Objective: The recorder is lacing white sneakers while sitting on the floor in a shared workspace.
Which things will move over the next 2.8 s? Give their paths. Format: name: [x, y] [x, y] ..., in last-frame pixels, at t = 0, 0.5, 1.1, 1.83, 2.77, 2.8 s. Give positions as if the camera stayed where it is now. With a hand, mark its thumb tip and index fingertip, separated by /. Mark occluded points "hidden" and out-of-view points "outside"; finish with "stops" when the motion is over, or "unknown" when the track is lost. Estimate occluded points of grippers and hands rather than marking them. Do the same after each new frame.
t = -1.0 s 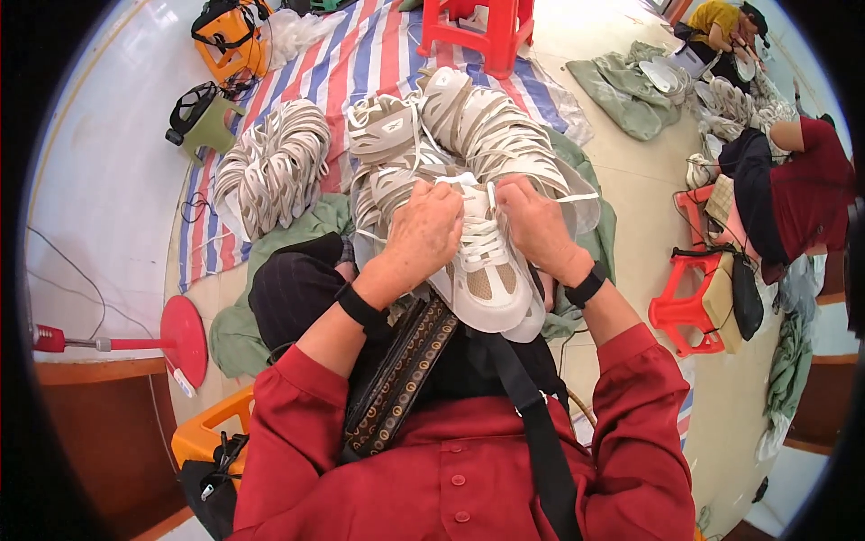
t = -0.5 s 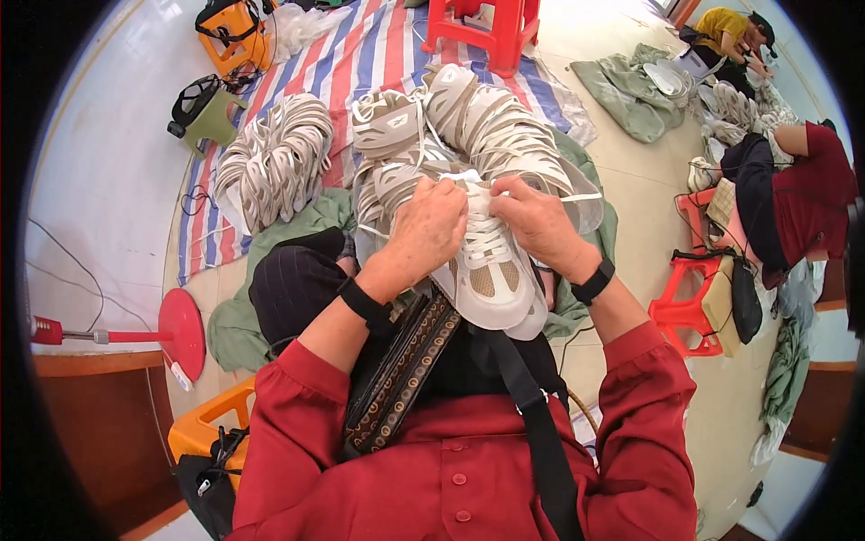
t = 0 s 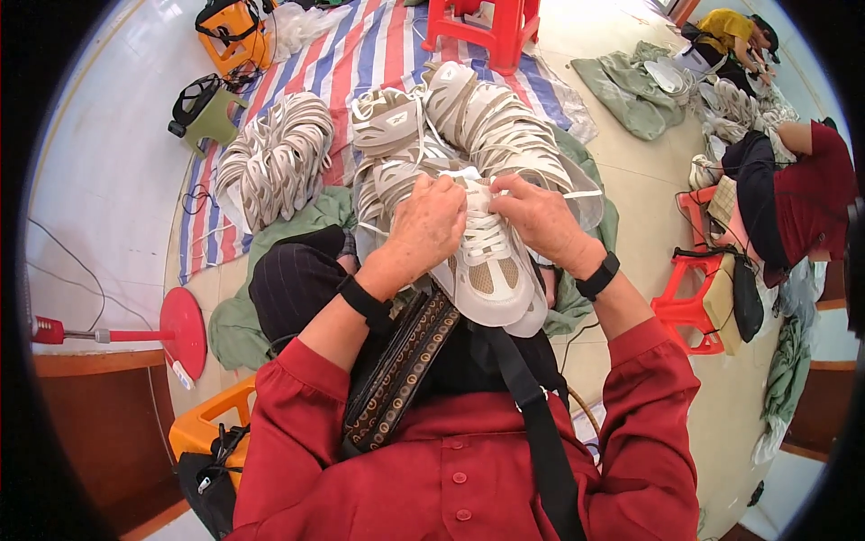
white shoelace: [482, 225] [483, 222] [482, 222] [478, 219] [442, 170] [451, 180]
left hand: [460, 215]/[458, 208] [460, 216]/[458, 208] [449, 217]/[444, 210] [403, 224]/[394, 225] [331, 174]/[353, 185] [359, 176]/[377, 183]
right hand: [508, 213]/[498, 209] [514, 188]/[507, 180] [513, 210]/[513, 202] [527, 203]/[528, 200] [674, 41]/outside [723, 10]/outside

